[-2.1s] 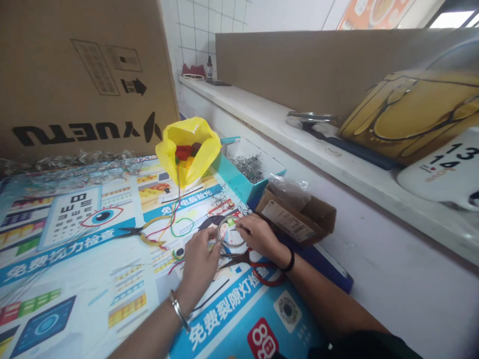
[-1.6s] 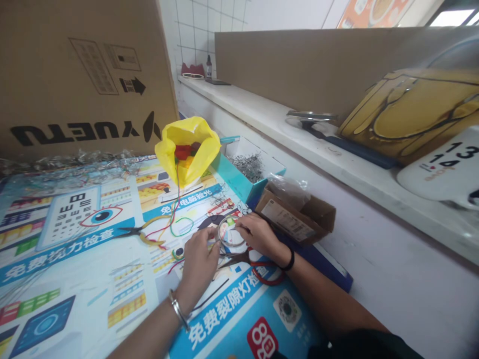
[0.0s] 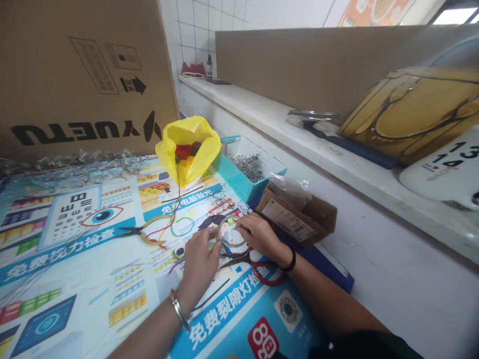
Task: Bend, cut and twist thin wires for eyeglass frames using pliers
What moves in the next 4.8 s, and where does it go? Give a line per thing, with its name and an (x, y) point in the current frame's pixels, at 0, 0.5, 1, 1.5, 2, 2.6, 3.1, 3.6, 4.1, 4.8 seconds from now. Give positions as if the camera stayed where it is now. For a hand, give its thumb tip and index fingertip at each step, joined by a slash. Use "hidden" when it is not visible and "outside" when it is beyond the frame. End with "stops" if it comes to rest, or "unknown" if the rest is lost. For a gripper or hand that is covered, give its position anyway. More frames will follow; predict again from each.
thin silver wire piece: (228, 228) (227, 228) (227, 228) (227, 234) (228, 238) (228, 238) (226, 237) (228, 236) (229, 229) (229, 230)
left hand: (218, 243)/(219, 232) (217, 243)/(219, 233) (220, 239)/(221, 231) (222, 238)/(225, 239) (222, 238)/(225, 239) (224, 240)/(228, 241) (222, 240)/(227, 240) (220, 237)/(224, 239) (214, 237)/(217, 232) (214, 240)/(219, 236)
right hand: (239, 227)/(238, 233) (237, 227)/(237, 233) (237, 227)/(236, 230) (235, 234)/(233, 237) (232, 239)/(229, 234) (231, 240)/(231, 242) (229, 243)/(226, 237) (236, 237)/(233, 241) (243, 227)/(244, 235) (244, 229)/(244, 236)

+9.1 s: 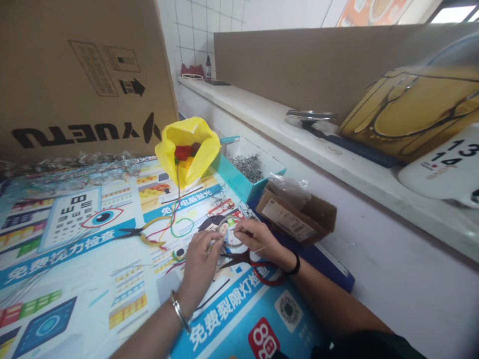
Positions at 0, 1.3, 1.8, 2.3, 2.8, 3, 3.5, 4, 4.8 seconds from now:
left hand: (221, 239)/(223, 238) (223, 241)/(227, 246) (214, 235)/(213, 230) (213, 236)/(212, 229) (214, 235)/(213, 230) stops
right hand: (238, 234)/(238, 239) (232, 243)/(230, 244) (243, 233)/(243, 242) (240, 235)/(241, 242) (240, 234)/(241, 241) (239, 234)/(241, 241) (236, 235)/(236, 241) (239, 233)/(237, 239) (241, 234)/(244, 242)

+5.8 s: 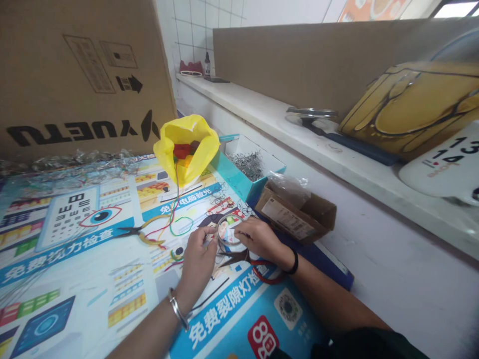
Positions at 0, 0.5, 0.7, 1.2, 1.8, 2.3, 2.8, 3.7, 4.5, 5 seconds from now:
thin silver wire piece: (226, 230) (225, 231) (227, 232) (228, 240) (123, 268) (80, 285) (89, 282) (82, 273) (79, 290) (71, 295)
left hand: (215, 237)/(215, 230) (215, 237)/(216, 231) (220, 237)/(220, 235) (226, 242)/(226, 243) (109, 272)/(116, 271) (40, 299)/(57, 294) (63, 293)/(79, 278) (35, 306)/(52, 318) (31, 312)/(52, 312) (35, 308)/(51, 311)
right hand: (238, 234)/(239, 239) (236, 234)/(235, 238) (236, 233)/(235, 236) (232, 242)/(232, 246) (128, 274)/(134, 273) (102, 270)/(107, 275) (101, 272)/(103, 282) (116, 249)/(119, 243) (103, 273)/(102, 275) (98, 276)/(95, 280)

